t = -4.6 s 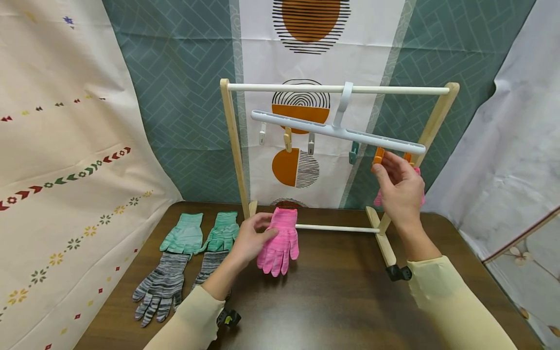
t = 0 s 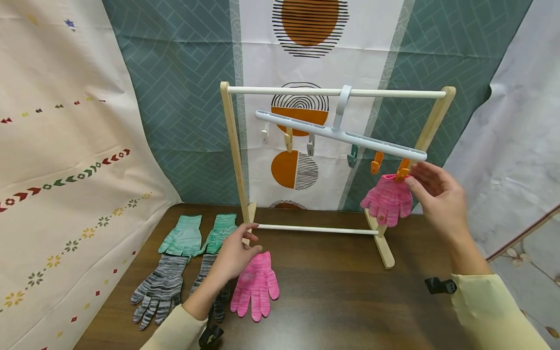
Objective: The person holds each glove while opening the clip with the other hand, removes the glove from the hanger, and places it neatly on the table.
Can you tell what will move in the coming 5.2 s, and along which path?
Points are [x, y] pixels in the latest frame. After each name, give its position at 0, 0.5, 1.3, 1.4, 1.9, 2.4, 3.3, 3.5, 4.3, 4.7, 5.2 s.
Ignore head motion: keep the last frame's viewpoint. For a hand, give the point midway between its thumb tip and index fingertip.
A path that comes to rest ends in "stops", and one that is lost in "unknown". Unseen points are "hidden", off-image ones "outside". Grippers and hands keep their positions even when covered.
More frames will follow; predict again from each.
pink knit glove with a stain: [388, 199] [388, 199] [391, 203] [390, 203] [383, 205] [375, 207] [367, 210] [367, 211] [365, 214] [364, 214] [360, 218]
pale blue clip hanger: [338, 135] [337, 136] [337, 136] [337, 136] [333, 135] [324, 135] [315, 134] stops
left hand: [257, 237] [271, 229] [295, 216] [298, 215] [314, 209] [325, 201] [350, 191] [354, 192] [357, 196] [356, 196] [353, 199]
right hand: [411, 172] [405, 169] [403, 168] [401, 168] [396, 168] [387, 168] [377, 168] stops

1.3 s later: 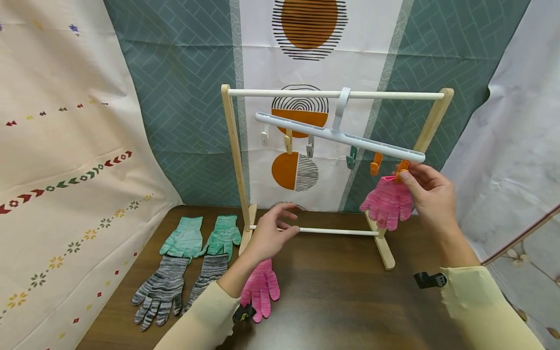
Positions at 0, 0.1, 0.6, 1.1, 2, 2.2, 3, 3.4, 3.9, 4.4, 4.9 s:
pink knit glove with a stain: [388, 202] [387, 202] [379, 204] [370, 206] [363, 209] [363, 209] [362, 213] [360, 214] [356, 217] [349, 222] [342, 226]
pale blue clip hanger: [337, 137] [336, 137] [333, 136] [323, 136] [314, 136] [314, 136] [315, 137] [315, 137] [317, 137] [322, 136] [326, 136]
left hand: [296, 217] [298, 216] [314, 209] [325, 202] [350, 192] [353, 193] [357, 197] [355, 197] [353, 200] [346, 204] [338, 208]
right hand: [402, 169] [401, 169] [395, 169] [386, 169] [377, 169] [376, 168] [377, 168] [377, 168] [379, 166] [385, 165] [389, 166]

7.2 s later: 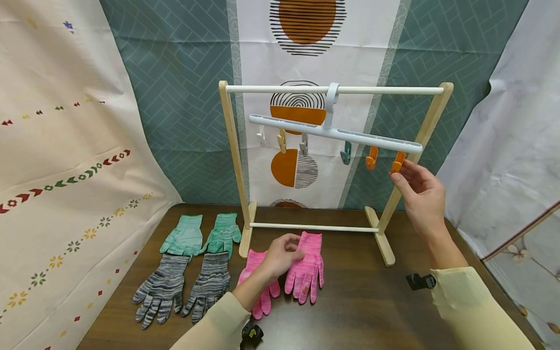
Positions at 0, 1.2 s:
right hand: [395, 168] [403, 199]

